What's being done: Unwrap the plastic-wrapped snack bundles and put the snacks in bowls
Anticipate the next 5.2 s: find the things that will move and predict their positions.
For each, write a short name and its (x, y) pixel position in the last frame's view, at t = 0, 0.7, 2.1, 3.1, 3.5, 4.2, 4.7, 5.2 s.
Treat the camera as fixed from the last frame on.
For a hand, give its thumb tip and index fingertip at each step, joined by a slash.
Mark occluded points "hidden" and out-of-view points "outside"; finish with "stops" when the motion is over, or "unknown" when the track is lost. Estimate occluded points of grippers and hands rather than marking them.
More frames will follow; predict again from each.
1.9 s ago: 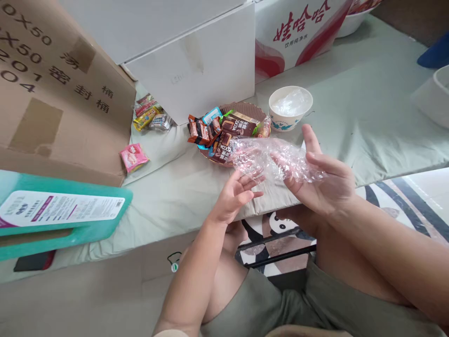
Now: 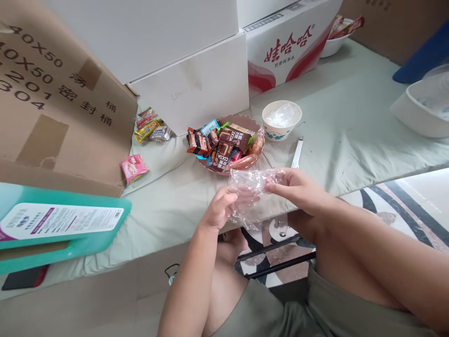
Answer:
clear plastic wrap: (254, 192) (247, 196) (249, 179) (287, 114) (291, 113) (287, 115) stops
left hand: (240, 195)/(251, 190) (209, 176)/(222, 172) (222, 199)/(215, 186) (280, 110)/(282, 110) (287, 122)/(287, 124) (205, 136)/(205, 138) (211, 161)/(208, 155) (211, 160)/(198, 153)
right hand: (262, 187)/(266, 189) (255, 197)/(261, 196) (259, 184)/(271, 189) (269, 160)/(273, 166) (267, 160)/(273, 164) (270, 158)/(273, 167) (248, 156)/(257, 159) (289, 133)/(288, 124)

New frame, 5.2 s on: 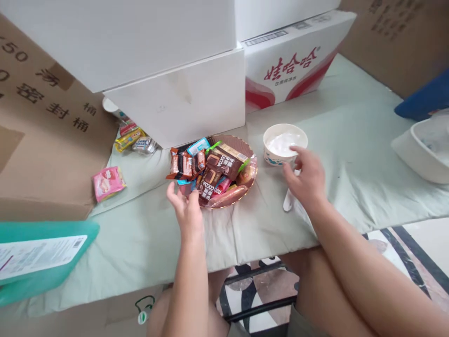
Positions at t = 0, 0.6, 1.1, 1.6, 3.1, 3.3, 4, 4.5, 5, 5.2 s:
clear plastic wrap: (284, 144) (366, 141) (388, 141) (388, 136) (386, 118) (379, 98) hidden hidden hidden hidden
scalloped bowl of assorted snacks: (216, 170) (247, 150) (370, 79) (381, 79) (395, 30) (395, 30) (395, 30) (395, 30) hidden hidden
small paper bowl with blue print: (284, 145) (357, 144) (379, 142) (377, 139) (370, 123) (366, 104) (346, 54) (341, 73) (341, 73) hidden
left hand: (196, 190)/(182, 180) (240, 183)/(231, 170) (342, 107)/(342, 97) (364, 95)/(357, 82) (357, 148)/(375, 142) (358, 122)/(368, 124) (357, 86)/(365, 77) (283, 144)/(285, 143) (200, 194)/(204, 193) (182, 195)/(182, 194)
right hand: (286, 167)/(286, 156) (360, 156)/(351, 156) (379, 159)/(366, 157) (382, 154)/(370, 153) (359, 160)/(363, 142) (359, 161)/(362, 143) (356, 160)/(351, 144) (330, 173)/(324, 163) (262, 196)/(258, 189) (221, 195)/(217, 186)

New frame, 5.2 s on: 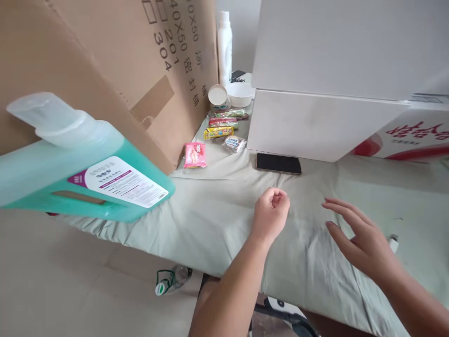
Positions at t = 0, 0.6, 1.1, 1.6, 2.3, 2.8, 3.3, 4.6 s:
wrapped bundle of dark red snacks: (228, 113) (228, 113) (228, 113) (228, 113) (236, 128) (224, 129) (219, 158) (219, 158)
left hand: (288, 201)/(288, 200) (235, 183)/(235, 189) (239, 184)/(238, 190) (227, 186)/(224, 193) (223, 186)/(220, 192) (223, 187)/(220, 192) (223, 186)/(221, 191) (241, 193)/(239, 198)
right hand: (327, 221)/(319, 209) (215, 119)/(218, 113) (214, 126)/(223, 117) (210, 141)/(218, 131) (227, 144)/(221, 124) (221, 155)/(211, 127) (218, 143)/(217, 130) (267, 221)/(259, 222)

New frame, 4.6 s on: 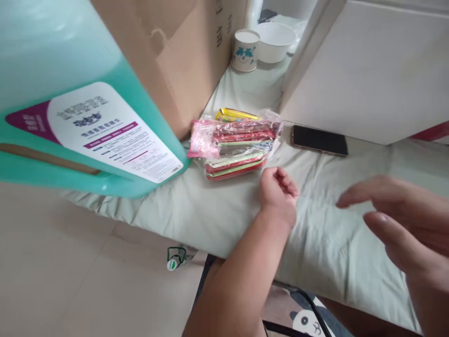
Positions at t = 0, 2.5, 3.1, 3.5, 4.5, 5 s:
left hand: (279, 169)/(280, 175) outside outside outside outside outside

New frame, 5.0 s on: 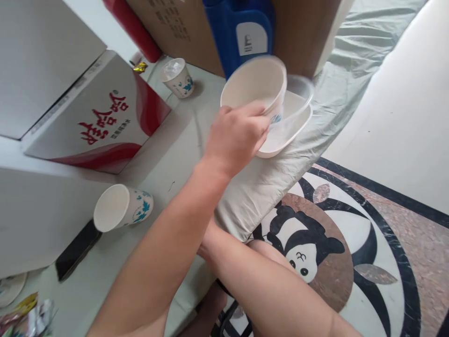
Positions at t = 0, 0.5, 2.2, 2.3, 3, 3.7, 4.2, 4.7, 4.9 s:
stack of paper bowls with clear lid: (255, 94) outside (270, 116) stops
empty pink scalloped bowl: hidden hidden hidden hidden outside outside outside outside (113, 216)
left hand: (261, 129)/(259, 140) (6, 333)/(33, 311) (183, 187)/(180, 194) (131, 227)/(107, 256) outside outside outside outside outside

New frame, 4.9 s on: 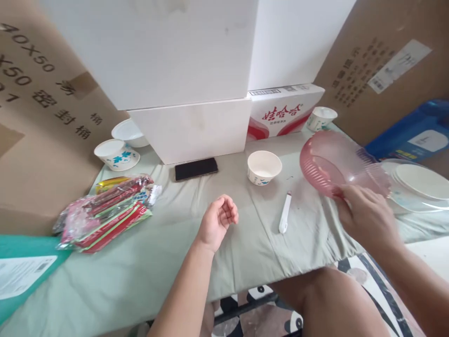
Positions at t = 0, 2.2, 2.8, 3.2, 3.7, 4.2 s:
wrapped bundle of dark red snacks: (109, 199) (186, 205) (221, 203) (228, 205) (236, 217) (244, 239)
empty pink scalloped bowl: (340, 167) (291, 155) stops
left hand: (227, 197)/(229, 207) (196, 203)/(198, 199) (227, 210)/(229, 204) (235, 216)/(232, 206) (244, 258)/(243, 225) (250, 262)/(244, 209)

